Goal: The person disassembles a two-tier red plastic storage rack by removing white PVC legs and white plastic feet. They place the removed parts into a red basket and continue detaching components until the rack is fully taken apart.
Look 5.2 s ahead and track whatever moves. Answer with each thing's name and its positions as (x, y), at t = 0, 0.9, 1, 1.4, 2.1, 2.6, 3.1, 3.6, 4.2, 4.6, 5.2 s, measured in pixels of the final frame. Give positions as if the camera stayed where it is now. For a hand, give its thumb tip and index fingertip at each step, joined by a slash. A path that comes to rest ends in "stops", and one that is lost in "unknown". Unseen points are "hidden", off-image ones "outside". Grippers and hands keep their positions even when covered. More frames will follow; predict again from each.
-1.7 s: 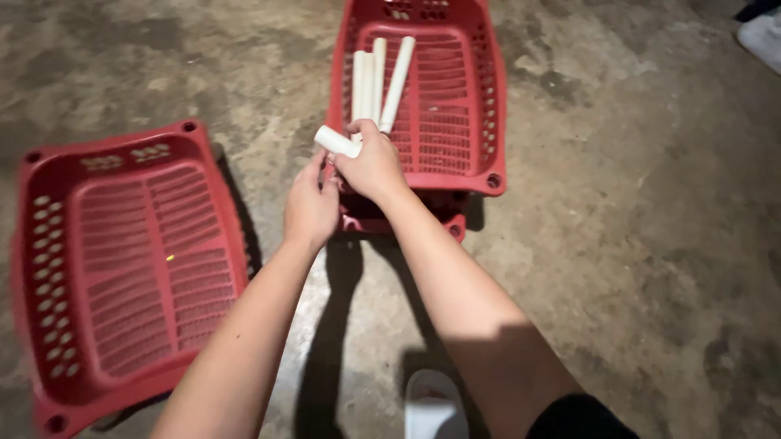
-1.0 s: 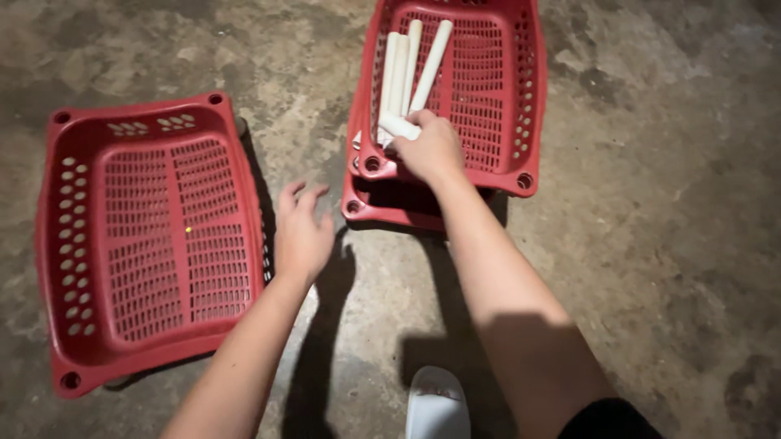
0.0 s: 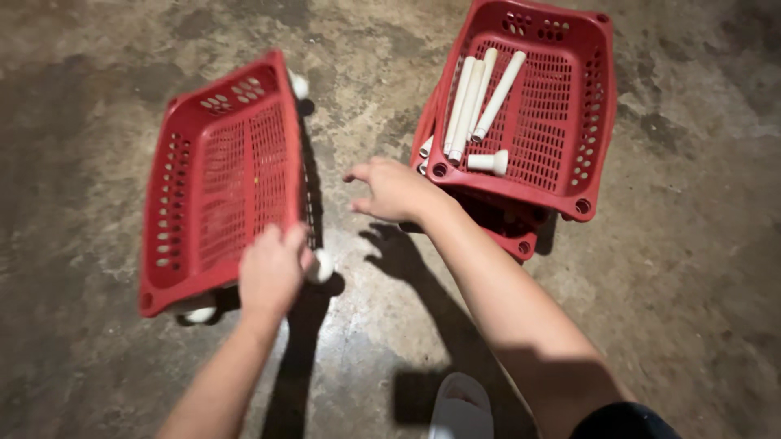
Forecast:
red plastic basket tray: (226, 185) (179, 166) (168, 159) (167, 161) (197, 185) (231, 215) (247, 196) (247, 196) (244, 199) (276, 205) (262, 221)
white plastic foot: (318, 265) (229, 171) (213, 166) (224, 168) (366, 114) (373, 130) (447, 121) (472, 130) (501, 141) stops
white plastic foot: (297, 85) outside outside outside (229, 31) hidden hidden hidden hidden (362, 91) (402, 139)
white plastic foot: (199, 313) (279, 301) (285, 294) (265, 306) hidden hidden hidden hidden hidden hidden hidden
left hand: (305, 252)/(301, 236) (151, 163)/(151, 159) (127, 162)/(133, 158) (118, 156)/(125, 151) (285, 217)/(272, 205) (354, 259)/(337, 222) (432, 131)/(427, 112) (479, 145)/(491, 118) (344, 247)/(310, 207) (321, 282)/(304, 238) (243, 322)/(245, 263)
right hand: (351, 207)/(345, 174) (212, 142)/(225, 149) (195, 156)/(206, 143) (234, 136)/(224, 122) (373, 137)/(375, 98) (388, 154)/(396, 111) (456, 139)/(470, 98) (495, 123)/(534, 68) (405, 171)/(402, 128) (332, 152)/(372, 111) (336, 135)/(382, 99)

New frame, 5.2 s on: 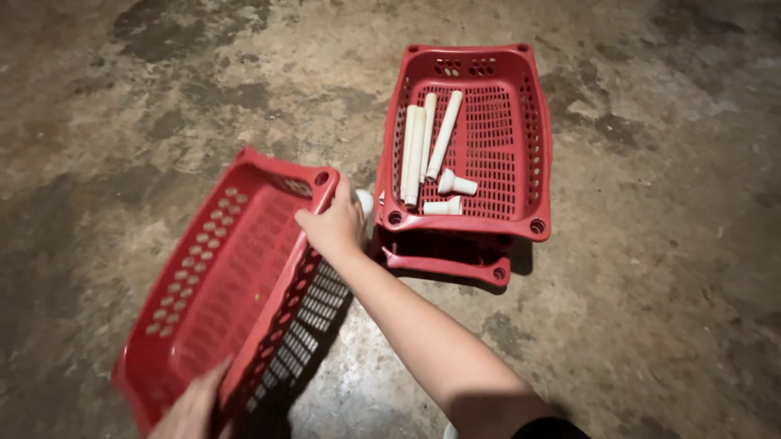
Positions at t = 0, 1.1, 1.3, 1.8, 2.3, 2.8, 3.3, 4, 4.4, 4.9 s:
red plastic basket tray: (238, 305) (182, 211) (187, 200) (154, 176) (105, 160) (123, 164) (151, 166) (224, 296) (247, 285) (247, 285)
white plastic foot: (362, 201) (181, 226) (195, 225) (116, 241) (126, 242) (128, 251) (241, 199) (423, 146) (512, 120) (488, 127)
left hand: (237, 406)/(231, 346) (212, 228)/(160, 195) (204, 227)/(168, 204) (121, 240)/(107, 219) (121, 233)/(91, 220) (128, 238)/(94, 228) (178, 252)/(150, 243) (337, 366)/(346, 326) (401, 209)/(385, 179) (412, 191)/(403, 167)
right hand: (299, 211)/(337, 170) (239, 165)/(244, 198) (236, 178)/(241, 204) (177, 231)/(189, 198) (218, 184)/(211, 223) (213, 246)/(195, 200) (280, 212)/(260, 180) (363, 194)/(363, 140) (422, 179)/(424, 134) (460, 153)/(491, 99)

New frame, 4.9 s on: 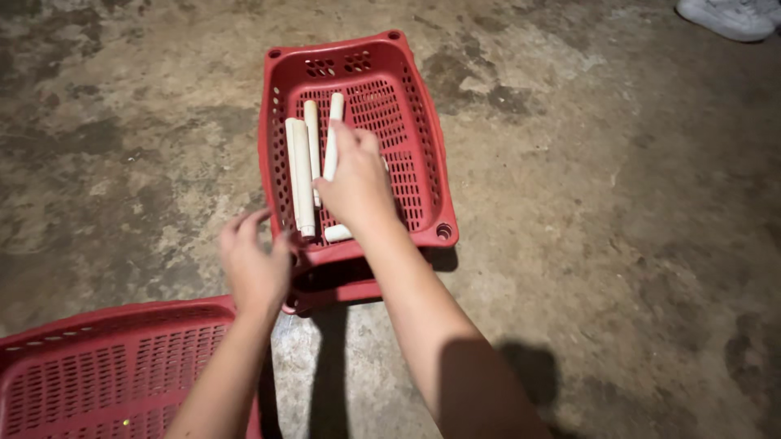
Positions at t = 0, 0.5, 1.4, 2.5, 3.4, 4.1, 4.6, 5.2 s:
red plastic basket tray: (122, 390) (114, 401) (39, 378) (91, 423) outside outside outside outside
white plastic foot: hidden hidden outside (152, 244) outside (22, 325) outside outside
left hand: (283, 235)/(265, 211) (270, 367)/(220, 333) outside outside outside outside outside outside
right hand: (317, 187)/(334, 120) (256, 235)/(249, 184) (6, 367)/(21, 321) (71, 390)/(91, 368) (12, 283)/(51, 259) (16, 315)/(24, 305) outside outside

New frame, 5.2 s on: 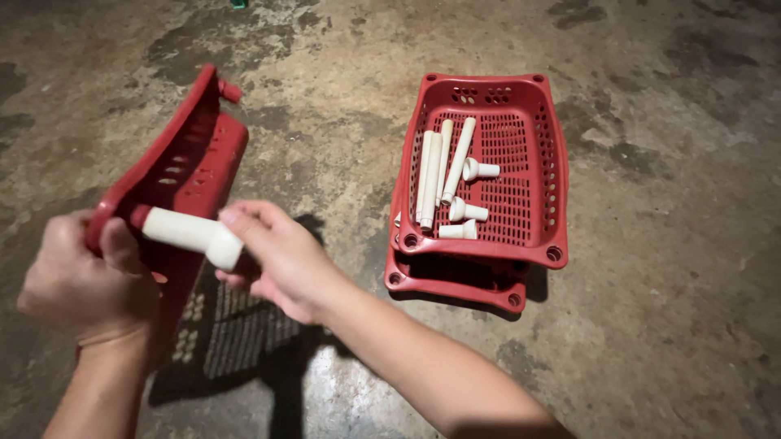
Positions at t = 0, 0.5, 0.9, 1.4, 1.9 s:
red plastic basket tray: (177, 213) (183, 222) (177, 234) (198, 325) (251, 332)
white plastic foot: (195, 235) (206, 229) (232, 228) (275, 203) (341, 228)
left hand: (126, 235)/(109, 240) (130, 231)/(116, 240) (125, 236)/(106, 246) (295, 308)/(276, 314) (338, 313)/(323, 298)
right hand: (232, 219)/(223, 220) (250, 206)/(239, 203) (260, 256)/(245, 223) (299, 230)/(281, 197) (343, 243)/(332, 204)

